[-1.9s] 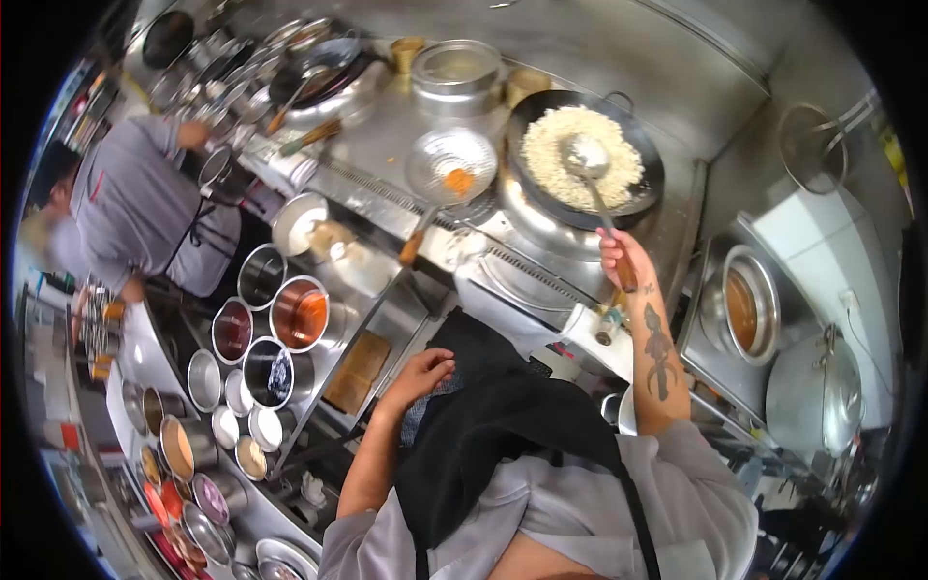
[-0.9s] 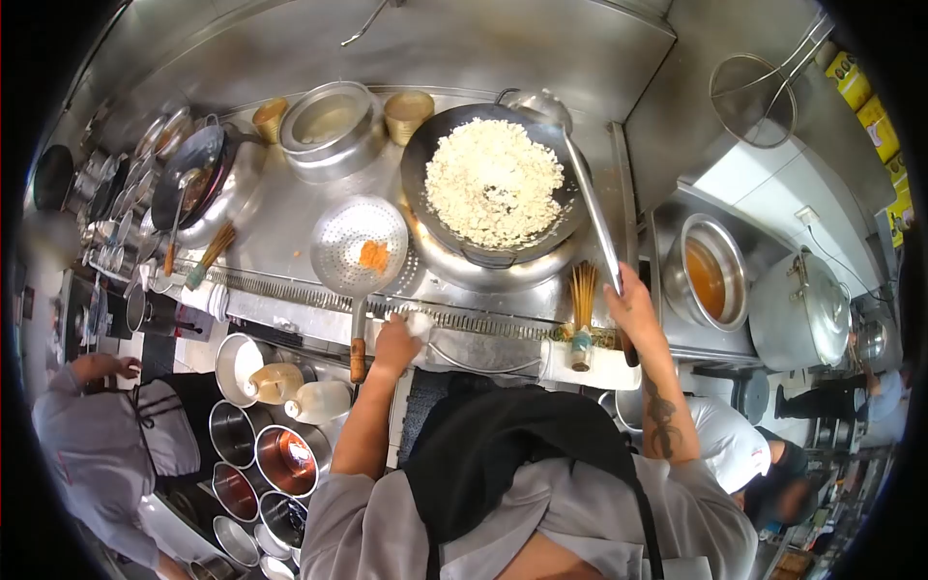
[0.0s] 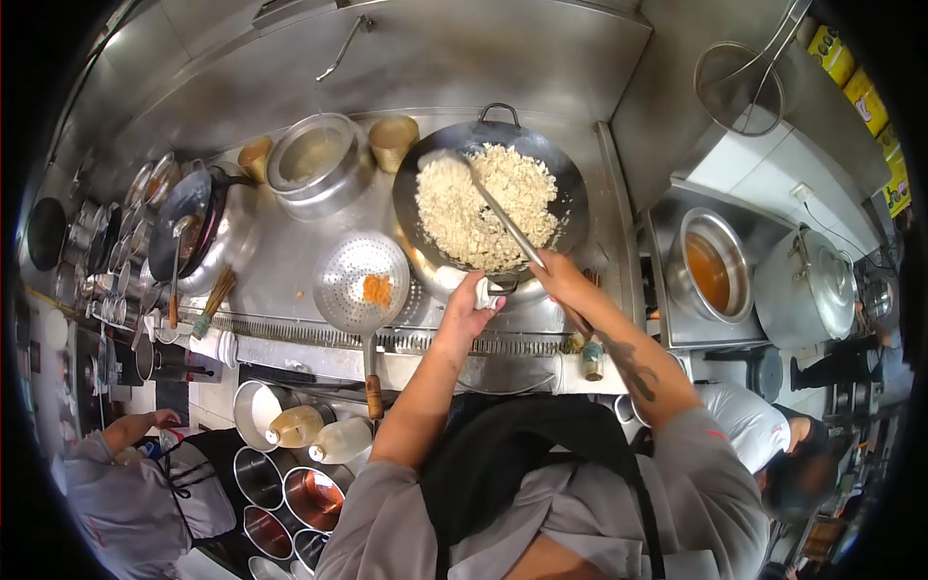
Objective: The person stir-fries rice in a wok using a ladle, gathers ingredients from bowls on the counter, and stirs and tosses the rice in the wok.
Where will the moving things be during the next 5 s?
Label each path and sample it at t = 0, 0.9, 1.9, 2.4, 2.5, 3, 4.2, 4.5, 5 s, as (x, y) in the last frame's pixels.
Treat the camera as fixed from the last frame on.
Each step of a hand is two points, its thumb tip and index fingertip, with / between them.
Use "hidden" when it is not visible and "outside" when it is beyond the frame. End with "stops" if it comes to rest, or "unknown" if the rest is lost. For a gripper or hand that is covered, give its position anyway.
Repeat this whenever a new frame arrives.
black wok: (489, 200) (502, 229) (491, 199) (491, 198) (491, 199) (490, 200) (496, 232) (500, 245) (493, 230)
long steel ladle with wooden handle: (500, 215) (583, 265) (540, 221) (551, 206) (559, 195) (536, 216) (577, 260) (581, 282) (591, 274)
white cloth: (470, 286) (511, 331) (482, 286) (483, 285) (484, 284) (483, 287) (499, 314) (505, 363) (493, 318)
left hand: (483, 270)/(485, 272) (525, 329)/(528, 330) (493, 278)/(493, 279) (494, 275)/(494, 277) (494, 274)/(495, 276) (494, 274)/(494, 276) (510, 304)/(515, 304) (509, 336)/(515, 339) (504, 310)/(508, 311)
right hand: (533, 266)/(534, 269) (663, 327)/(656, 301) (572, 267)/(574, 256) (579, 253)/(582, 245) (579, 243)/(583, 233) (573, 258)/(574, 253) (636, 296)/(630, 279) (642, 316)/(632, 299) (661, 332)/(653, 305)

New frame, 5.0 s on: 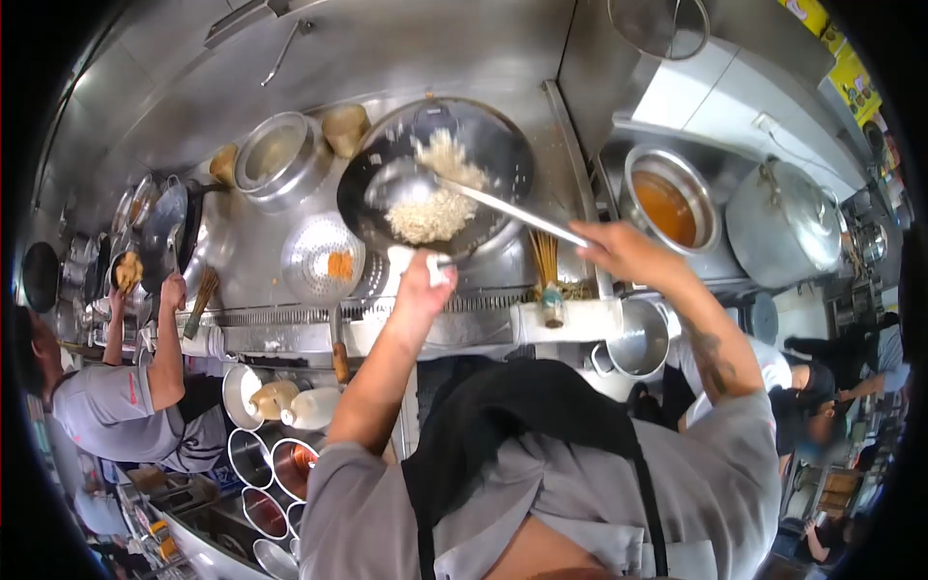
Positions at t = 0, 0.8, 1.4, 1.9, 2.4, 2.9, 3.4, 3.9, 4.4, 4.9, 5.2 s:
black wok: (434, 191) (430, 161) (425, 162) (425, 201) (435, 195) (439, 180) (431, 195) (429, 192) (431, 180) (427, 161) (426, 200)
long steel ladle with wooden handle: (500, 206) (534, 83) (471, 146) (495, 205) (509, 218) (505, 193) (513, 225) (506, 214) (517, 198) (465, 183) (497, 187)
white cloth: (420, 264) (417, 242) (419, 243) (431, 284) (435, 278) (434, 276) (421, 263) (423, 271) (439, 278) (421, 241) (434, 280)
left hand: (434, 257)/(439, 257) (428, 234)/(429, 235) (429, 230)/(431, 233) (441, 257)/(448, 260) (441, 269)/(448, 273) (441, 270)/(446, 274) (430, 253)/(437, 253) (429, 254)/(435, 254) (433, 264)/(439, 268) (431, 232)/(430, 233) (445, 257)/(449, 257)
right hand: (585, 254)/(576, 230) (585, 169)/(553, 162) (492, 180)/(496, 181) (565, 235)/(560, 217) (576, 247)/(561, 224) (564, 231)/(557, 209) (589, 252)/(576, 229) (589, 243)/(576, 219) (595, 224)/(583, 202) (512, 212)/(508, 200) (554, 216)/(551, 203)

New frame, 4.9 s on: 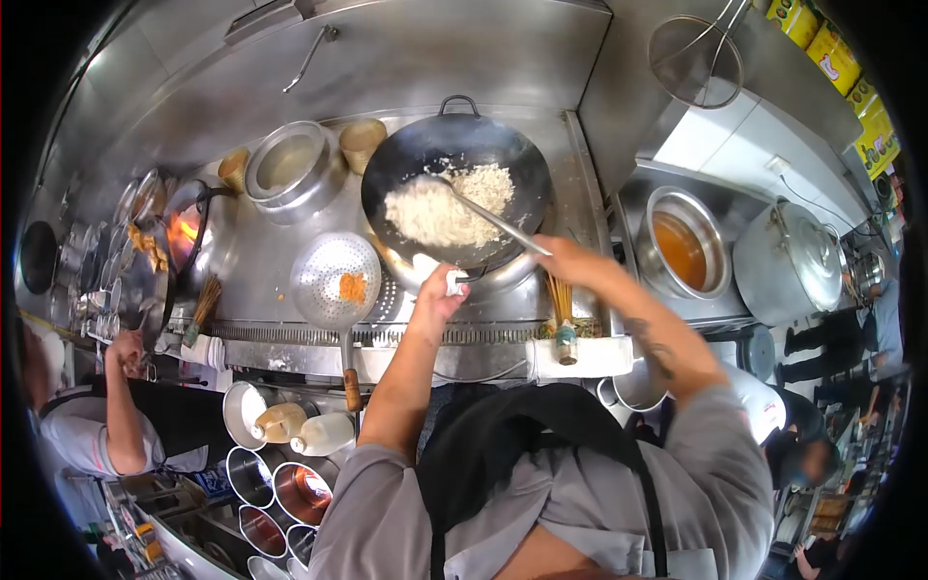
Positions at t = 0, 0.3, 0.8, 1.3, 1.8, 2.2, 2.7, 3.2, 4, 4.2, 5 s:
black wok: (455, 191) (459, 238) (472, 233) (462, 232) (463, 226) (456, 199) (452, 213) (454, 197) (449, 194) (449, 194) (466, 228)
long steel ladle with wooden handle: (496, 220) (532, 230) (546, 260) (547, 263) (560, 226) (566, 211) (556, 204) (548, 221) (542, 220) (548, 207) (533, 238)
white cloth: (444, 274) (463, 321) (459, 313) (448, 305) (453, 328) (446, 278) (445, 290) (451, 276) (449, 276) (451, 276) (463, 301)
left hand: (454, 265)/(453, 266) (474, 298)/(478, 298) (482, 317)/(481, 316) (459, 297)/(465, 296) (460, 320)/(465, 323) (454, 266)/(456, 267) (457, 275)/(458, 274) (459, 267)/(460, 268) (460, 265)/(462, 266) (459, 266)/(461, 267) (473, 295)/(479, 294)
right hand: (541, 254)/(537, 240) (587, 264)/(583, 250) (603, 289)/(594, 270) (625, 304)/(613, 274) (616, 291)/(616, 263) (599, 272)/(602, 248) (586, 250)/(589, 236) (565, 256)/(567, 258) (564, 268)/(565, 257) (567, 250)/(569, 242) (601, 287)/(596, 261)

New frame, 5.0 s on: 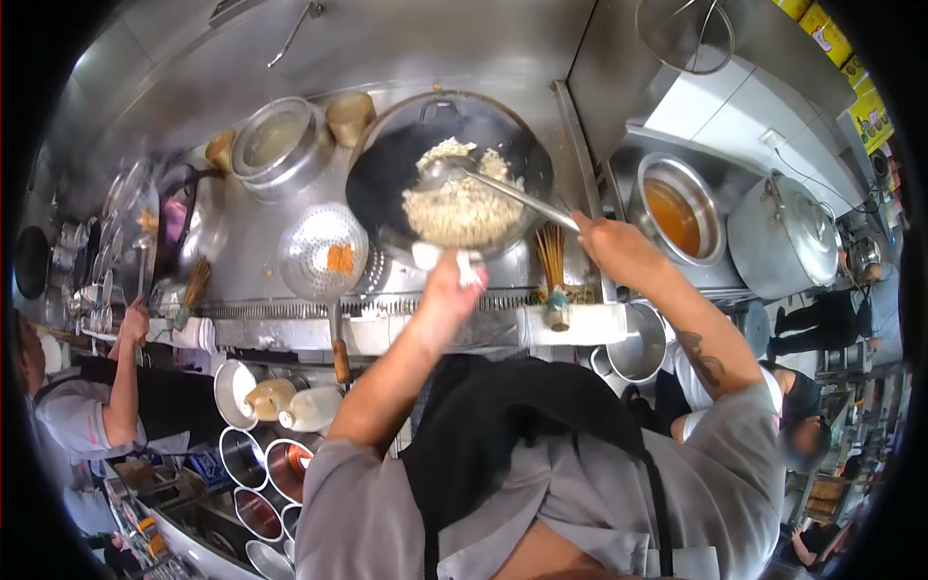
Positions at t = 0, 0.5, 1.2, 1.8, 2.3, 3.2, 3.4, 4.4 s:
black wok: (451, 188) (453, 199) (445, 162) (442, 176) (447, 189) (450, 196) (451, 190) (443, 162)
long steel ladle with wooden handle: (519, 196) (545, 169) (484, 177) (497, 165) (528, 205) (552, 186) (569, 176) (513, 177)
white cloth: (450, 262) (451, 311) (436, 241) (439, 250) (437, 263) (433, 298) (438, 296) (442, 243)
left hand: (460, 256)/(465, 255) (459, 289)/(463, 292) (444, 231)/(447, 232) (447, 240)/(450, 241) (446, 257)/(452, 259) (444, 292)/(447, 292) (448, 288)/(449, 283) (449, 232)/(453, 232)
right hand: (592, 244)/(585, 218) (600, 223)/(598, 191) (522, 221)/(518, 226) (537, 212)/(540, 194) (602, 246)/(583, 216) (592, 265)/(591, 224) (588, 240)/(592, 220) (530, 209)/(523, 203)

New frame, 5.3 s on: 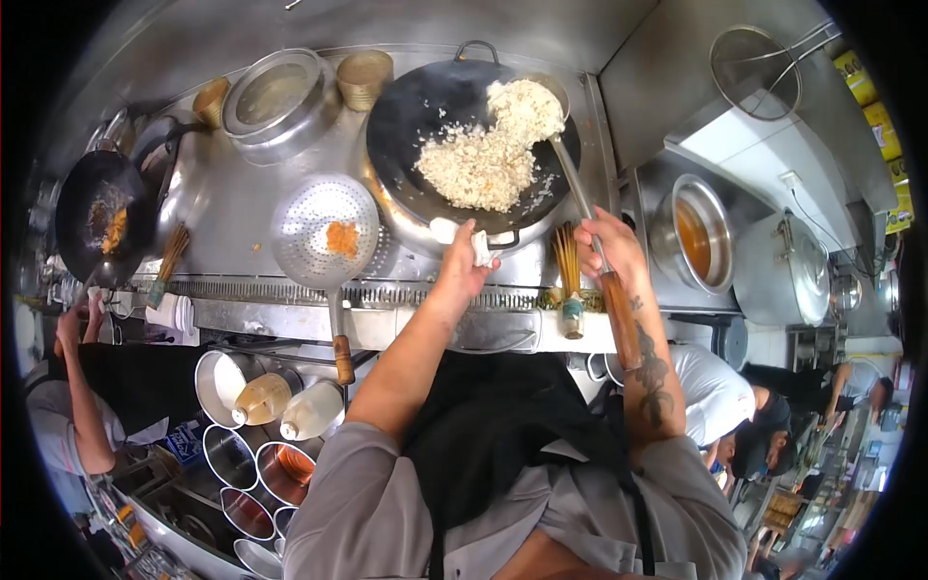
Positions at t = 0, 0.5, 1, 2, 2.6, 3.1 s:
long steel ladle with wooden handle: (574, 186) (559, 189) (558, 191) (578, 201) (448, 254) (376, 260)
white cloth: (464, 239) (397, 313) (395, 318) stops
left hand: (471, 221)/(482, 225) (417, 316)/(409, 300) (404, 331)/(380, 319) (409, 337)/(380, 324) (389, 351)/(348, 319) (348, 359)/(340, 348)
right hand: (587, 221)/(585, 206) (577, 229)/(569, 214) (569, 215)/(567, 215) (613, 243)/(594, 234) (501, 288)/(478, 277) (435, 291)/(423, 264)

